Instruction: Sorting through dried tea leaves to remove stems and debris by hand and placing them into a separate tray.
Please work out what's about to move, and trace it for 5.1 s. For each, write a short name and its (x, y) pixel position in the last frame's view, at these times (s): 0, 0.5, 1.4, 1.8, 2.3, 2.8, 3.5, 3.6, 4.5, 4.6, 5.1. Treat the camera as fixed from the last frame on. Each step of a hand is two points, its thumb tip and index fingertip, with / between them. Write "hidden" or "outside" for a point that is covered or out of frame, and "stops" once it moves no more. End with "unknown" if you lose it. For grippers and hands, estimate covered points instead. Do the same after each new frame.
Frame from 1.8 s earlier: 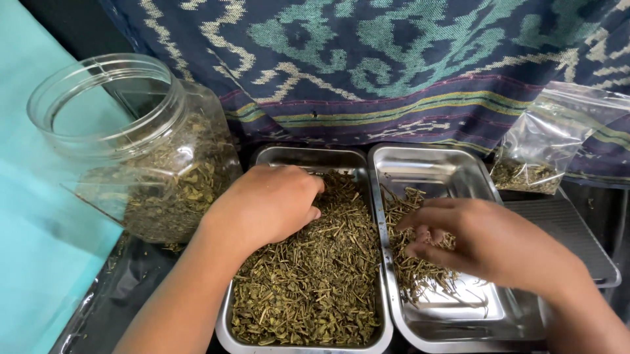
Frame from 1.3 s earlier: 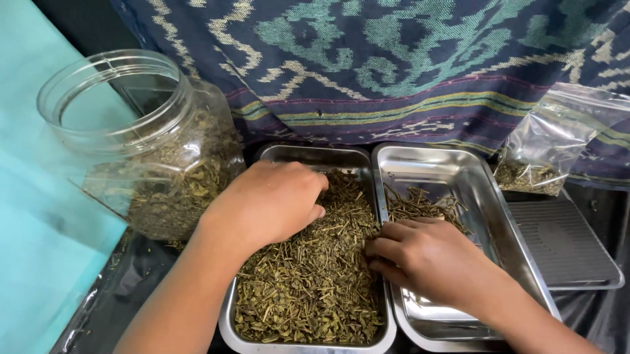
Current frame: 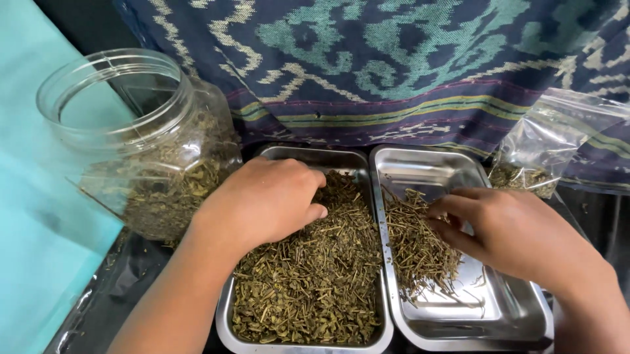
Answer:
left hand: (321, 213)/(310, 198) (322, 212)/(318, 187) (327, 212)/(315, 199) (326, 214)/(320, 194) (318, 212)/(321, 176) (317, 209)/(322, 174) (317, 208)/(319, 177) (317, 208)/(318, 179) (317, 209)/(318, 181) (317, 209)/(309, 193) (320, 212)/(319, 181)
right hand: (435, 230)/(430, 216) (438, 234)/(429, 210) (432, 236)/(423, 217) (427, 246)/(416, 222) (410, 240)/(399, 219) (366, 200)/(357, 199) (429, 222)/(425, 221) (432, 226)/(414, 197) (332, 232)/(332, 220) (333, 233)/(335, 230) (414, 236)/(428, 242)

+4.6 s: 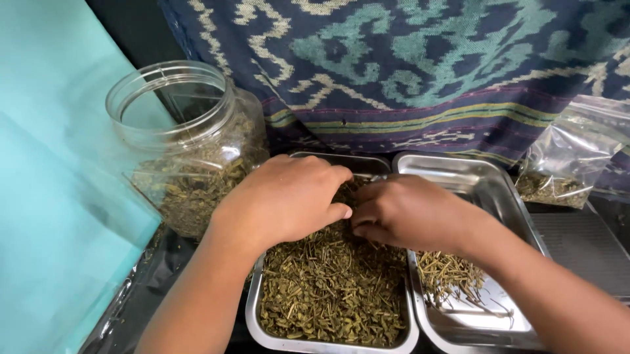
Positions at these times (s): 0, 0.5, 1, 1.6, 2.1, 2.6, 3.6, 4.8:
left hand: (345, 209)/(337, 196) (348, 212)/(346, 184) (348, 212)/(349, 182) (348, 210)/(351, 181) (347, 210)/(350, 182) (349, 214)/(346, 189) (347, 206)/(336, 192) (345, 203)/(342, 177)
right hand: (357, 236)/(359, 232) (438, 241)/(453, 247) (395, 242)/(393, 237) (372, 249)/(381, 241) (405, 247)/(399, 216) (348, 193)/(360, 197) (358, 198)/(345, 211) (373, 243)/(375, 237)

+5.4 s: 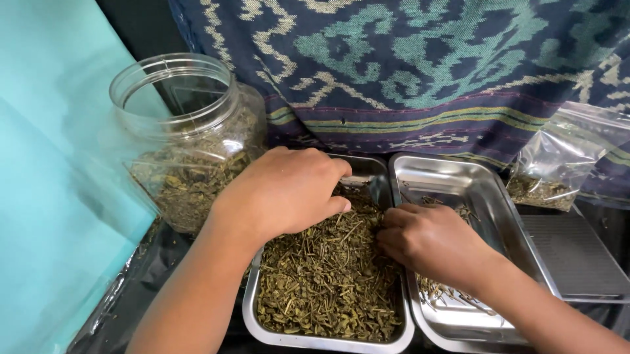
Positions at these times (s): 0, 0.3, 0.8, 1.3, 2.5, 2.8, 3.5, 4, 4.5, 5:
left hand: (346, 204)/(333, 196) (355, 217)/(349, 198) (362, 216)/(364, 190) (362, 216)/(352, 195) (338, 189)/(331, 176) (333, 190)/(331, 180) (317, 179)/(312, 192) (321, 176)/(305, 204) (325, 179)/(311, 202) (326, 183)/(314, 196)
right hand: (380, 244)/(391, 247) (386, 243)/(385, 238) (425, 250)/(415, 228) (381, 242)/(373, 233) (372, 206)/(368, 199) (337, 183)/(341, 184) (343, 198)/(344, 210) (368, 212)/(361, 202) (355, 246)/(366, 238) (371, 232)/(365, 226)

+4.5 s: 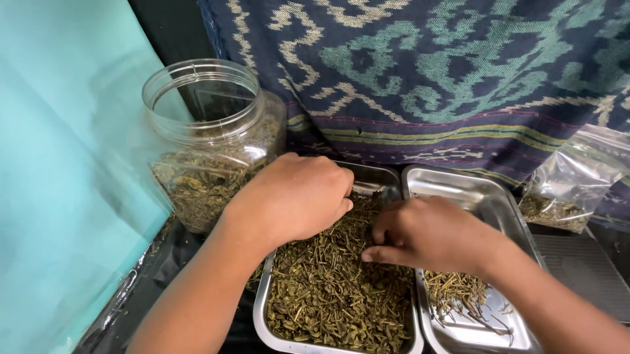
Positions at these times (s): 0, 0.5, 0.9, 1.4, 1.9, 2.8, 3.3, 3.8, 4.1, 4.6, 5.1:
left hand: (344, 190)/(327, 212) (344, 194)/(331, 206) (349, 206)/(324, 209) (352, 213)/(333, 207) (351, 212)/(333, 204) (350, 209)/(336, 199) (353, 210)/(337, 197) (351, 212)/(335, 205) (352, 212)/(335, 206) (350, 209)/(339, 196) (351, 212)/(341, 197)
right hand: (368, 258)/(378, 250) (384, 244)/(378, 237) (426, 247)/(438, 255) (394, 270)/(401, 262) (386, 258)/(374, 240) (347, 265)/(356, 257) (362, 262)/(351, 239) (402, 254)/(389, 247) (441, 239)/(428, 222) (365, 250)/(344, 220) (367, 231)/(350, 207)

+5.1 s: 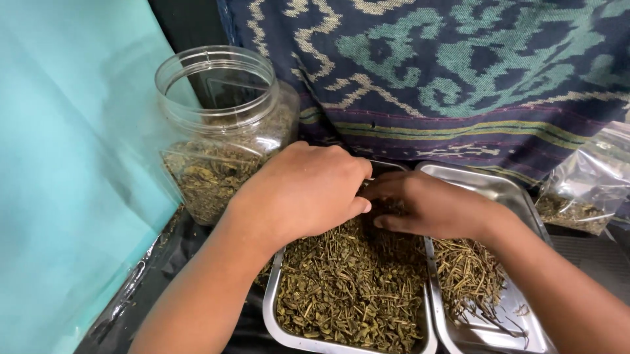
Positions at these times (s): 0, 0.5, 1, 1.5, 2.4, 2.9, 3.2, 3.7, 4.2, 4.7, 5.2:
left hand: (365, 207)/(354, 191) (362, 195)/(347, 196) (364, 198)/(355, 179) (367, 206)/(347, 200) (363, 204)/(344, 199) (367, 210)/(347, 198) (367, 209)/(344, 204) (367, 209)/(346, 202) (369, 211)/(345, 203) (364, 206)/(348, 198) (366, 213)/(347, 204)
right hand: (379, 228)/(361, 203) (323, 268)/(324, 246) (415, 250)/(406, 241) (369, 283)/(371, 273) (373, 261)/(374, 257) (388, 248)/(386, 244) (415, 253)/(411, 234) (409, 273)/(402, 263) (445, 253)/(437, 219) (392, 244)/(387, 233) (451, 248)/(437, 226)

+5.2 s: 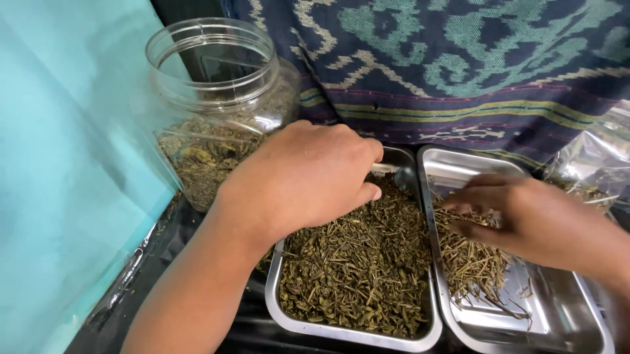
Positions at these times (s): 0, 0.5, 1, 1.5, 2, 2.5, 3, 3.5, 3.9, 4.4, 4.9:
left hand: (373, 195)/(352, 186) (372, 191)/(349, 183) (375, 191)/(353, 182) (371, 185)/(348, 179) (378, 191)/(360, 173) (373, 197)/(352, 185) (397, 194)/(376, 184) (378, 168)/(375, 153) (385, 177)/(368, 180) (387, 172)/(373, 178) (387, 178)/(371, 179)
right hand: (457, 231)/(442, 209) (399, 234)/(398, 230) (406, 286)/(396, 270) (361, 253)/(363, 250) (383, 227)/(377, 222) (438, 237)/(436, 236) (446, 223)/(436, 227) (360, 166)/(371, 173) (337, 162)/(343, 168) (352, 184)/(348, 189) (397, 211)/(369, 230)

